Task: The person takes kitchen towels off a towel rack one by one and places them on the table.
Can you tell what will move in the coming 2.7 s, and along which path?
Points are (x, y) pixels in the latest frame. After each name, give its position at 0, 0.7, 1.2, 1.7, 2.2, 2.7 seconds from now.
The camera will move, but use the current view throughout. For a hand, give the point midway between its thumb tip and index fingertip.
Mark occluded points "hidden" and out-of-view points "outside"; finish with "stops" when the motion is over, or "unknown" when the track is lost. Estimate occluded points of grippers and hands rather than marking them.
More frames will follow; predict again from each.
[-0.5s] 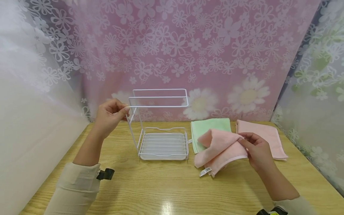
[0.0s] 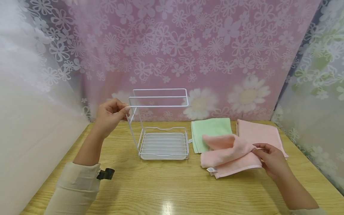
pink towel with white tag: (230, 156) (234, 159) (235, 159) (237, 159) (239, 162) (240, 162)
right hand: (254, 147) (254, 156) (255, 158) (260, 157) stops

